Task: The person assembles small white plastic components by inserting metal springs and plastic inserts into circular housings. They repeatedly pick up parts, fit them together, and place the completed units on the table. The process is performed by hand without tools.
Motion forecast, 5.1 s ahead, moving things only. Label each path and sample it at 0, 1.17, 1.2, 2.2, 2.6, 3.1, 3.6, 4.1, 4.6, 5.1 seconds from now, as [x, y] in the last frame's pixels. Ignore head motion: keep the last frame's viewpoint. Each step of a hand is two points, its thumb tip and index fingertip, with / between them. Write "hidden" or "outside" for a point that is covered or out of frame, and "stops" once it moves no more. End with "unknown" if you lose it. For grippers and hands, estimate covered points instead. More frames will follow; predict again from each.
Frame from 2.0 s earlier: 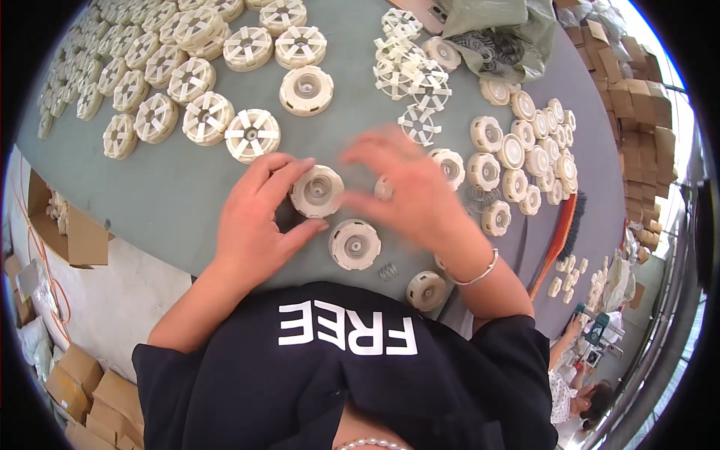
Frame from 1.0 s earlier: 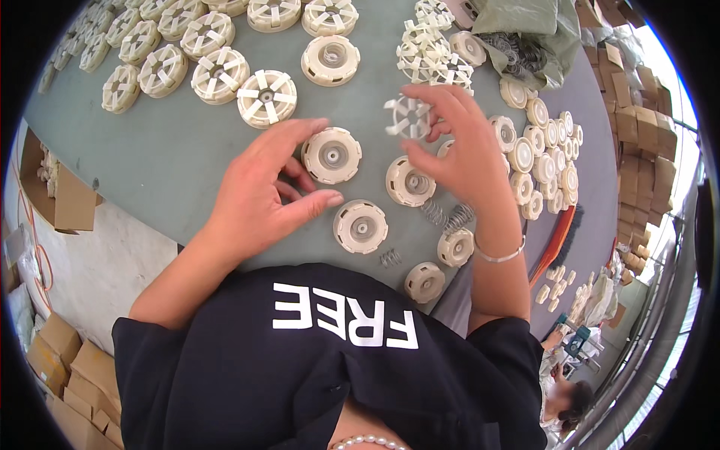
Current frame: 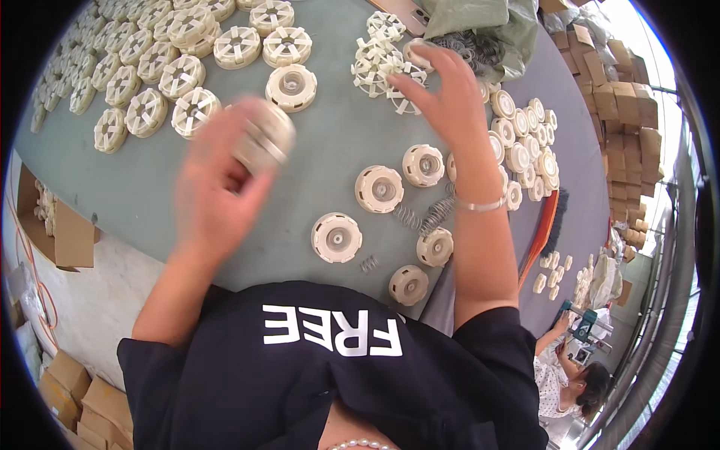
round white plastic housing: [336, 237] [312, 211] [311, 210] [313, 210] [313, 210] [311, 211] [315, 208] hidden hidden hidden
round white plastic housing: [379, 189] [379, 189] [379, 189] [379, 189] [379, 189] [379, 189] [379, 189] [379, 189] [316, 203] [320, 195]
white spoked plastic insert: hidden hidden hidden [390, 128] [376, 92] [317, 213] [315, 207] hidden hidden hidden
tangled bunch of white spoked inserts: [388, 72] [452, 133] [448, 132] [415, 151] [418, 138] [411, 143] [411, 143] [430, 126] [440, 137] [450, 148]
left hand: [268, 169]/[252, 105] [303, 240]/[319, 175] [303, 239]/[318, 175] [380, 132]/[381, 127] [383, 99]/[384, 100] [290, 224]/[288, 181] [306, 233]/[307, 171] [366, 216]/[373, 151] [306, 233]/[324, 175] [311, 231]/[321, 162]
right hand: [393, 79]/[416, 45] [454, 142]/[471, 114] [454, 145]/[471, 116] [411, 175]/[433, 140] [441, 158]/[464, 122] [338, 233]/[315, 195] [352, 200]/[334, 162] [424, 131]/[431, 98] [391, 113]/[380, 95] [404, 133]/[413, 105]

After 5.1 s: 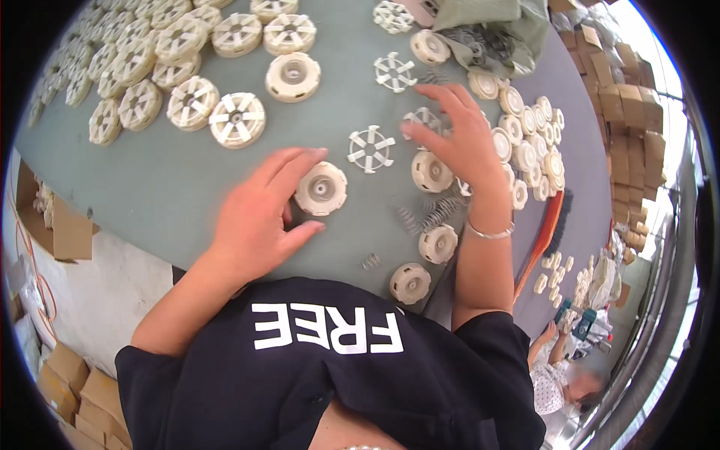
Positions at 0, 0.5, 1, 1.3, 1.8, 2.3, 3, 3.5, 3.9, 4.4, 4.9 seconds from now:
round white plastic housing: [432, 170] [432, 170] [432, 170] [432, 170] [436, 175] [385, 191] [341, 211] [339, 209] [337, 210] [279, 141] [279, 141]
round white plastic housing: [438, 243] [438, 243] [438, 243] [438, 243] [438, 243] [438, 243] [438, 243] [438, 243] [438, 243] [440, 245] [343, 155]
white spoked plastic insert: [422, 124] [334, 186] [320, 190] [325, 195] hidden hidden hidden hidden hidden hidden hidden
white spoked plastic insert: [370, 148] [370, 148] [370, 148] [370, 148] [370, 148] [370, 148] [374, 142] [396, 154] [337, 210] [279, 139] [279, 139]
tangled bunch of white spoked inserts: [457, 143] [467, 156] stops
small metal spring: [371, 261] [371, 261] [371, 261] [371, 261] [399, 242] [418, 195] [341, 210] [340, 209] hidden hidden hidden
left hand: [310, 225]/[323, 154] [317, 213]/[307, 161] [305, 208]/[308, 157] [315, 218]/[332, 163] [410, 182]/[425, 150] [364, 216]/[390, 157] [333, 241]/[345, 181] [336, 247]/[337, 179] [320, 226]/[324, 176] [310, 226]/[312, 159] [350, 276]/[370, 254]
right hand: [410, 126]/[419, 97] [347, 206]/[335, 154] [331, 219]/[325, 172] [342, 216]/[337, 170] [395, 253]/[404, 231] [416, 209]/[429, 186] [376, 166]/[378, 151] [389, 182]/[394, 132] [353, 238]/[339, 192] [430, 274]/[451, 235] [410, 193]/[404, 175]

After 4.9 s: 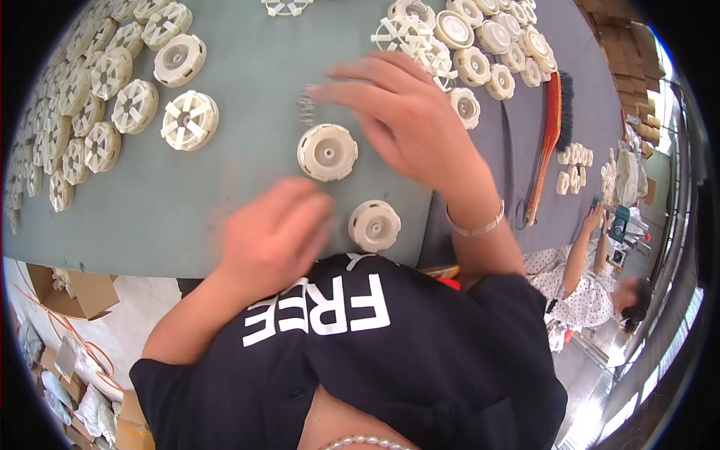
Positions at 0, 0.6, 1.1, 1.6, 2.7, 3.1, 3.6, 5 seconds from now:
round white plastic housing: [327, 152] [327, 152] [327, 152] [327, 152] [327, 152] [327, 152] [327, 152] [268, 104]
round white plastic housing: [374, 225] [276, 185] [275, 187] [282, 186] stops
white spoked plastic insert: hidden hidden hidden hidden hidden hidden [456, 26] [332, 116]
tangled metal springs: [374, 128] [387, 116] [306, 169] [289, 141] [390, 124] stops
left hand: [322, 227]/[328, 195] [283, 214]/[289, 163] [293, 213]/[275, 157] [280, 159]/[273, 120] [230, 219]/[243, 211] outside unknown
right hand: [352, 112]/[333, 93] [395, 103]/[390, 75] [305, 182]/[280, 154] [304, 157]/[283, 123] [377, 22]/[379, 6] [417, 26]/[423, 11] [451, 36]/[448, 15] [362, 139]/[330, 91]

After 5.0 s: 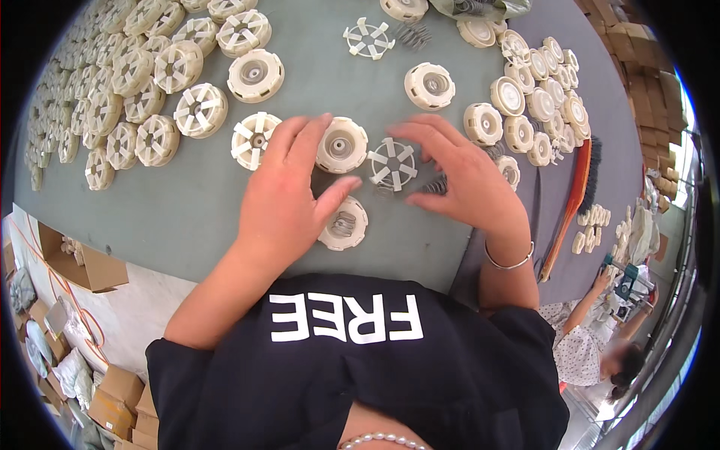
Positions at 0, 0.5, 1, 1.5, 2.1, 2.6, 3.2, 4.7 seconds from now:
round white plastic housing: [340, 144] [332, 143] [332, 143] [337, 147] [343, 147] [345, 147] [347, 147] [167, 8]
white spoked plastic insert: [393, 164] [398, 188] [395, 196] [397, 143] [388, 127] [380, 128] [349, 148] hidden
white spoked plastic insert: [368, 39] [368, 39] [368, 39] [368, 39] [368, 39] [368, 39] [368, 39] [406, 187]
left hand: [338, 174]/[329, 118] [392, 219]/[379, 155] [365, 162]/[391, 153] [307, 169]/[311, 138] [329, 146]/[331, 121] [329, 145]/[330, 123] [331, 145]/[329, 126] [417, 107]/[440, 57]
right hand: [415, 190]/[396, 142] [405, 214]/[406, 160] [398, 231]/[403, 171] [396, 175]/[407, 119] [384, 160]/[396, 104] [376, 165]/[389, 106] [353, 182]/[359, 130] [400, 202]/[391, 165]

